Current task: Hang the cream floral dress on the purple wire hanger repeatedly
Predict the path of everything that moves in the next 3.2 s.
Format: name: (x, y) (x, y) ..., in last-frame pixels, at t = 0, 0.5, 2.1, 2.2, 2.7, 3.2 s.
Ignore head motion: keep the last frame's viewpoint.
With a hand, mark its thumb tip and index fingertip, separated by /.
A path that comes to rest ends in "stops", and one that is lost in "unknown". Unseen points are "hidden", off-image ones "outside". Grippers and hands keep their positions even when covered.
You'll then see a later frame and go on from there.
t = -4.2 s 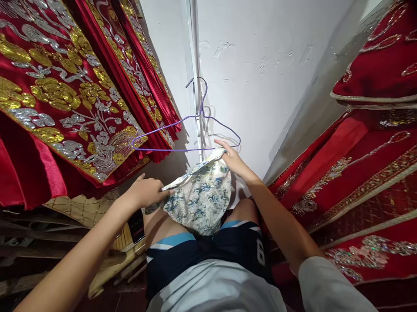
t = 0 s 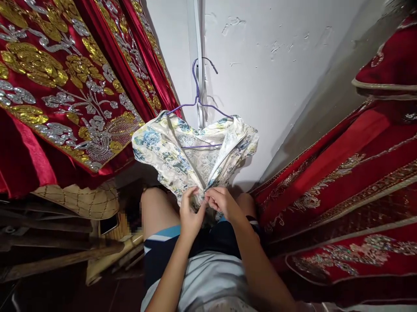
cream floral dress: (192, 165) (196, 163) (210, 174) (210, 178) (212, 205) (199, 183)
left hand: (200, 199)/(194, 192) (205, 194)/(205, 199) (177, 168)/(181, 167) (182, 170)/(185, 169) (210, 186)/(214, 181) unknown
right hand: (207, 194)/(209, 202) (207, 127)/(202, 134) (212, 175)/(208, 184) (211, 174)/(205, 181) (215, 191)/(215, 187) (218, 140)/(217, 143)

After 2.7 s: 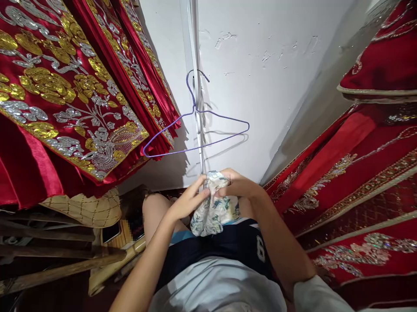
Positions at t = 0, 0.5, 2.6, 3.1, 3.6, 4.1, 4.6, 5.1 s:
cream floral dress: (212, 208) (200, 186) (189, 171) (160, 218) (196, 165) (189, 171) (179, 162) (199, 167)
purple wire hanger: (197, 128) (197, 128) hidden (166, 167) (200, 109) (200, 116) stops
right hand: (215, 194)/(215, 190) (216, 144)/(215, 147) (223, 165)/(208, 153) (237, 149)/(231, 154) (268, 127)/(256, 128) (219, 185)/(218, 192) (201, 196)/(199, 205) (206, 152)/(204, 156)

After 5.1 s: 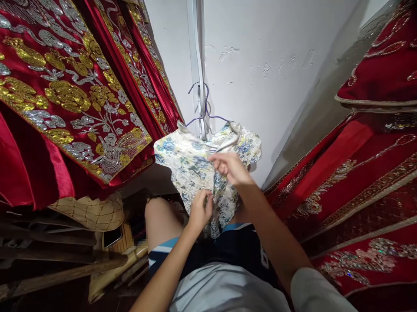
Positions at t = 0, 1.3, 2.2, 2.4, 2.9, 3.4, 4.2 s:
cream floral dress: (203, 172) (202, 166) (224, 179) (213, 213) (207, 195) (203, 188) (208, 182)
left hand: (211, 196)/(211, 198) (148, 152)/(149, 150) (199, 174)/(201, 180) (218, 175)/(220, 177) (184, 204)/(184, 207) (160, 171)/(158, 172) (174, 139)/(176, 140)
right hand: (211, 157)/(208, 161) (209, 175)/(208, 183) (219, 189)/(220, 191) (209, 198)/(207, 190) (220, 152)/(215, 148) (234, 156)/(240, 158) (244, 143)/(246, 137)

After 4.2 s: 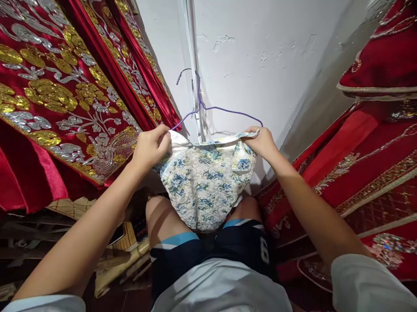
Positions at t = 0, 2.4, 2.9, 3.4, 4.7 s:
cream floral dress: (205, 180) (191, 181) (174, 177) (194, 180) (195, 168)
right hand: (242, 139)/(244, 133) (234, 199)/(221, 208) (215, 193)/(217, 211) (217, 195)/(220, 212) (198, 147)/(200, 154)

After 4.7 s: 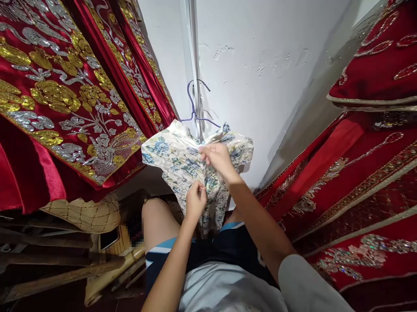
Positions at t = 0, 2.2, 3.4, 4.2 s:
cream floral dress: (194, 170) (208, 203) (200, 191) (208, 182)
left hand: (205, 189)/(205, 192) (191, 182)/(194, 187) (170, 200)/(153, 211) (156, 170)/(158, 172)
right hand: (197, 149)/(199, 156) (215, 197)/(220, 199) (215, 153)/(211, 140) (231, 153)/(242, 156)

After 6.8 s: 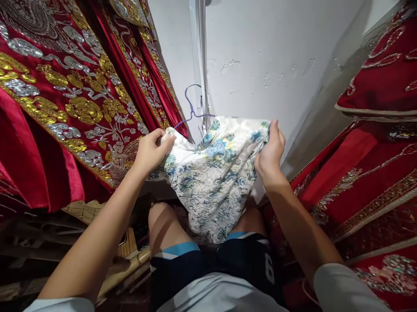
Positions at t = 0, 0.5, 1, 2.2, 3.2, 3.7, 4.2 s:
cream floral dress: (212, 173) (150, 235) (200, 190) (199, 181) (208, 175) (205, 173) (207, 180)
purple wire hanger: (194, 118) (140, 177) (221, 140) (213, 131) stops
left hand: (173, 136)/(166, 144) (150, 140)/(169, 160) (165, 171)/(188, 176) (194, 211)/(193, 205) (214, 199)/(214, 203) (222, 187)/(221, 188) (187, 131)/(188, 131)
right hand: (275, 124)/(262, 115) (208, 178)/(201, 172) (274, 160)/(266, 164) (209, 194)/(213, 206) (215, 186)/(217, 192) (221, 137)/(221, 142) (212, 160)/(216, 165)

